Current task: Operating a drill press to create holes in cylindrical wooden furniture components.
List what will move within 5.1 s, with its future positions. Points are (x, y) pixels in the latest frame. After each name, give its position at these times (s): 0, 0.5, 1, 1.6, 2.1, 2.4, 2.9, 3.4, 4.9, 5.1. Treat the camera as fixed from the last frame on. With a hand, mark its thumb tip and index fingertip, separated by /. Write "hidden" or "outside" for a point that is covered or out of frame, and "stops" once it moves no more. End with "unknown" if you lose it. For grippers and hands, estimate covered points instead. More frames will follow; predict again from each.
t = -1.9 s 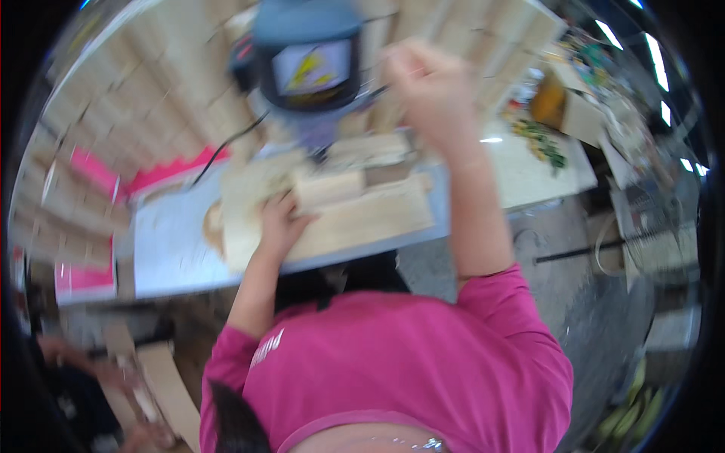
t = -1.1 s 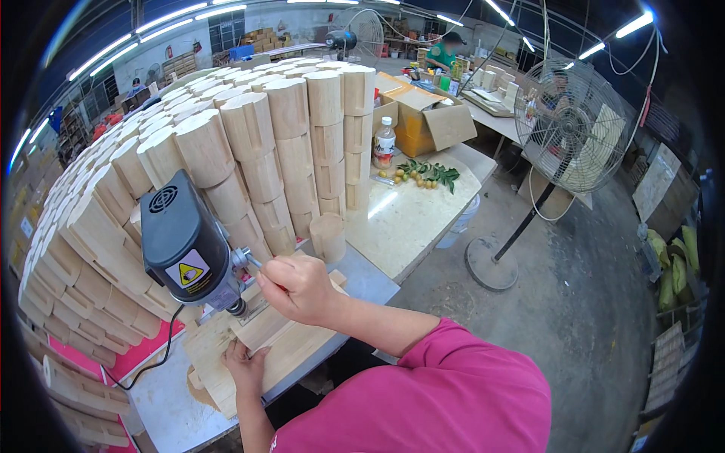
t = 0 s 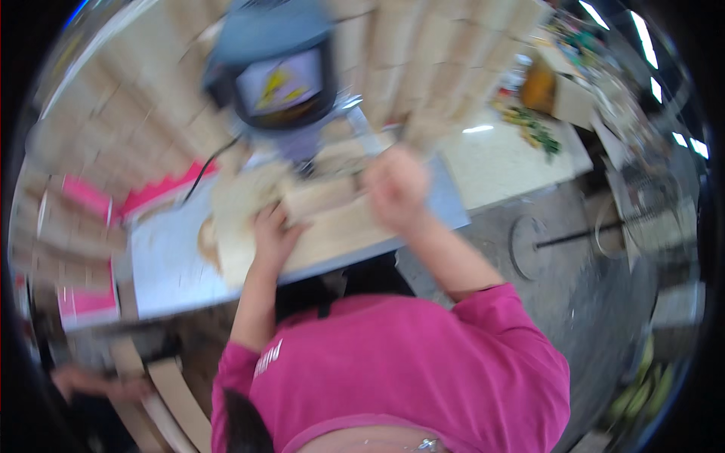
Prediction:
grooved wooden cylinder: (318, 195) (327, 189) (265, 249) (174, 282) (154, 277) (158, 269) (45, 241) (26, 207) (32, 211) (32, 211)
wooden drilling jig: (360, 181) (376, 182) (363, 241) (317, 260) (323, 260) (324, 259) (328, 257) (330, 267) (316, 275) (323, 276)
drill press lever with red knob: (374, 153) (359, 37) hidden hidden hidden hidden hidden hidden (358, 33) (358, 33)
left hand: (306, 228)/(295, 208) (312, 228)/(298, 202) (250, 277)/(235, 256) (158, 297)/(180, 270) (164, 283)/(146, 281) (178, 275)/(134, 279) (60, 244)/(40, 250) (32, 199)/(22, 219) (185, 42)/(116, 59) (182, 43)/(115, 61)
right hand: (364, 168)/(373, 171) (371, 57)/(361, 49) (399, 219)/(396, 208) (337, 225)/(337, 228) (340, 225)/(340, 227) (342, 227)/(342, 228) (348, 230)/(348, 230) (345, 236)/(348, 233) (332, 252)/(328, 246) (341, 252)/(337, 248)

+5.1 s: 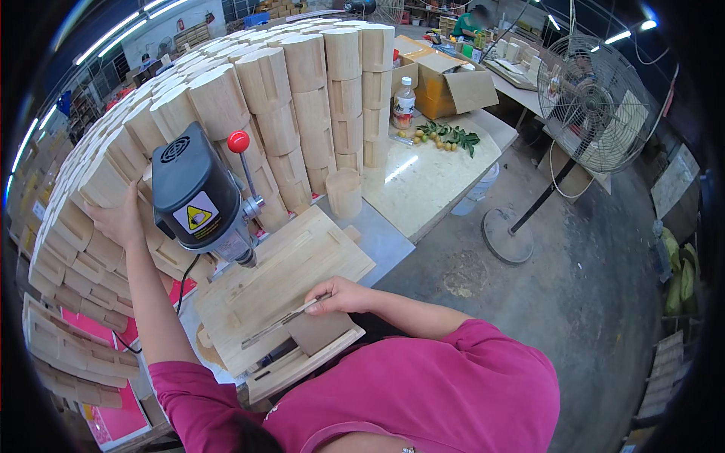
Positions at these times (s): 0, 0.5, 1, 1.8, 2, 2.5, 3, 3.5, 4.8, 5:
grooved wooden cylinder: (107, 185) (78, 210) (206, 345) (259, 344) (260, 344) (275, 315) (272, 279) (265, 281) (261, 292) (271, 284)
wooden drilling jig: (304, 337) (312, 311) (313, 302) (314, 300) (314, 301) (318, 291) (306, 257) (299, 258) (292, 270) (308, 254)
drill press lever with red knob: (241, 153) (241, 153) (241, 153) (241, 153) (241, 153) (241, 153) (241, 153) (241, 153) (281, 223) (246, 168)
left hand: (132, 182)/(86, 205) (111, 216)/(62, 228) (213, 370)/(179, 335) (256, 368)/(244, 325) (254, 368)/(246, 326) (287, 342)/(242, 317) (275, 313)/(252, 296) (268, 315)/(254, 302) (266, 321)/(255, 307) (274, 313)/(261, 299)
right hand: (309, 313)/(306, 311) (344, 284)/(337, 276) (346, 277)/(338, 267) (337, 272)/(328, 264) (335, 272)/(327, 263) (330, 283)/(322, 269) (326, 247)/(324, 234) (305, 214)/(299, 194) (286, 239)/(291, 239) (231, 148)/(248, 154)

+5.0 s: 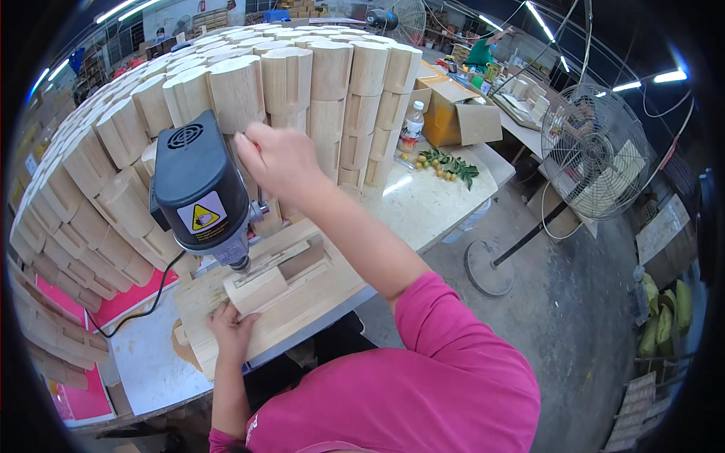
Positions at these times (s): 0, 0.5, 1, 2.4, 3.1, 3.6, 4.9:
grooved wooden cylinder: (256, 289) (270, 273) (269, 277) (208, 368) (262, 339) (271, 296) (250, 284)
wooden drilling jig: (297, 264) (305, 253) (300, 262) (290, 337) (305, 316) (306, 279) (289, 264)
drill press lever with red knob: (256, 170) (282, 185) (288, 233) (269, 128) (269, 128) (269, 128) (262, 226)
left hand: (255, 319)/(244, 303) (265, 309)/(251, 289) (264, 311)/(251, 297) (181, 368)/(189, 376) (242, 341)/(247, 348) (272, 335)/(244, 310) (248, 322)/(234, 305)
right hand: (244, 145)/(259, 155) (271, 169)/(279, 178) (287, 258)/(285, 256) (329, 303)/(320, 295) (326, 299)/(317, 289) (320, 269)/(315, 256) (286, 209)/(283, 211)

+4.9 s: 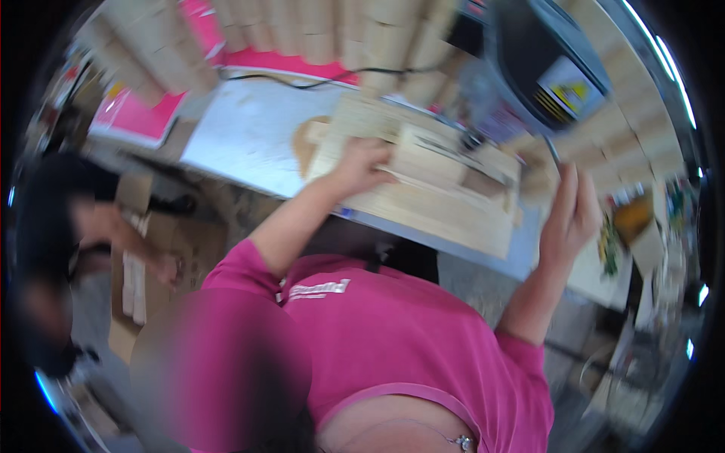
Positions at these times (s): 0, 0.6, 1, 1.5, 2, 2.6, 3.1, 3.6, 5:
grooved wooden cylinder: (431, 160) (438, 160) (460, 177) (454, 172) (451, 166) (456, 170) (426, 177) (353, 183) (432, 161)
wooden drilling jig: (478, 183) (484, 184) (500, 204) (494, 183) (488, 165) (500, 192) (472, 205) (440, 220) (475, 183)
drill press lever with red knob: (555, 156) (545, 169) (610, 111) (554, 166) (570, 191) (610, 114) (606, 102) stops
left hand: (393, 183)/(397, 159) (400, 185)/(408, 154) (418, 196)/(425, 168) (418, 188)/(414, 168) (417, 188)/(427, 156) (423, 194)/(428, 167) (393, 196)/(393, 173) (332, 155)/(331, 169) (398, 182)/(401, 154)
right hand: (572, 167)/(562, 162) (540, 191)/(532, 184) (602, 82)/(591, 82) (536, 185)/(526, 193) (537, 178)/(530, 185) (577, 125)/(571, 110) (495, 213)/(500, 198) (484, 233)/(488, 217) (484, 185)/(494, 170)

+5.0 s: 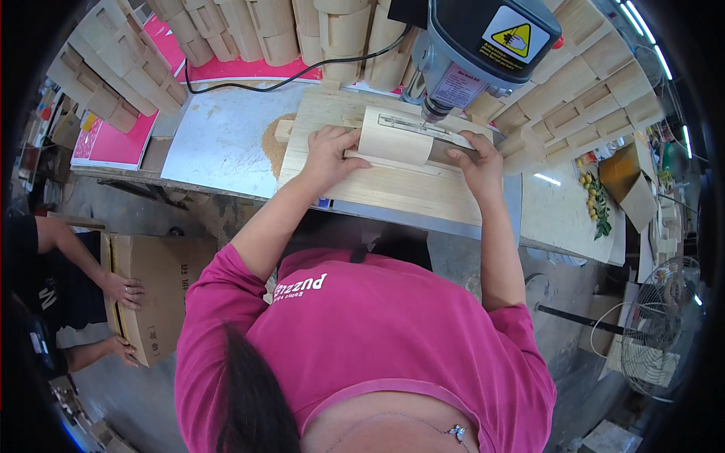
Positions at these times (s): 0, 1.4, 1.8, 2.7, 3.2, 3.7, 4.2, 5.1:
grooved wooden cylinder: (395, 137) (393, 139) (422, 143) (420, 144) (421, 144) (343, 163) (208, 182) (196, 147)
wooden drilling jig: (443, 152) (441, 153) (468, 159) (461, 156) (469, 160) (421, 202) (366, 229) (417, 186)
drill press lever with red knob: (557, 43) (497, 124) (552, 29) (500, 126) (554, 39) hidden hidden hidden
left hand: (366, 164)/(363, 136) (360, 166)/(365, 137) (387, 169)/(388, 141) (386, 170)/(387, 140) (390, 170)/(390, 141) (319, 177)/(309, 155) (175, 166)/(186, 162) (218, 160)/(186, 152)
right hand: (453, 152)/(460, 135) (483, 145)/(481, 140) (541, 10)/(532, 20) (488, 146)/(485, 144) (539, 42)/(530, 34) (462, 187)/(459, 182) (401, 195)/(404, 197) (456, 207)/(473, 179)

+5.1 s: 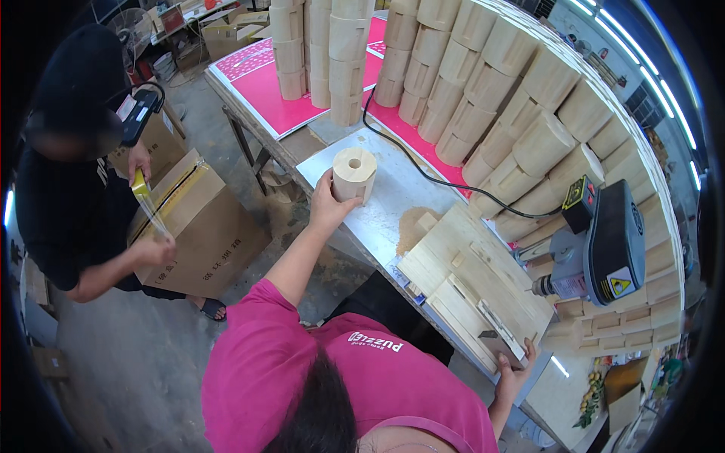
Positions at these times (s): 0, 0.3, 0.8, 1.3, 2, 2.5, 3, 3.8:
grooved wooden cylinder: (353, 176) (327, 135) (297, 95) (304, 96) stops
grooved wooden cylinder: (570, 336) (570, 336) (570, 336) (570, 336) (570, 336) (562, 335) (554, 359) (446, 275)
wooden drilling jig: (485, 326) (485, 327) (488, 326) (484, 328) (494, 318) (490, 319) (513, 305) (495, 321)
left hand: (356, 198)/(336, 168) (336, 158)/(317, 141) (307, 110)/(286, 99) (383, 141)/(353, 112) (454, 303)/(466, 290) (447, 316)/(461, 305) (497, 370)/(533, 322) (452, 255)/(443, 232)
right hand: (500, 356)/(523, 342) (498, 360)/(514, 352) (493, 365)/(508, 359) (491, 365)/(509, 355) (499, 347)/(514, 336) (558, 329)/(581, 334) (561, 387)/(576, 359) (509, 339)/(521, 330)

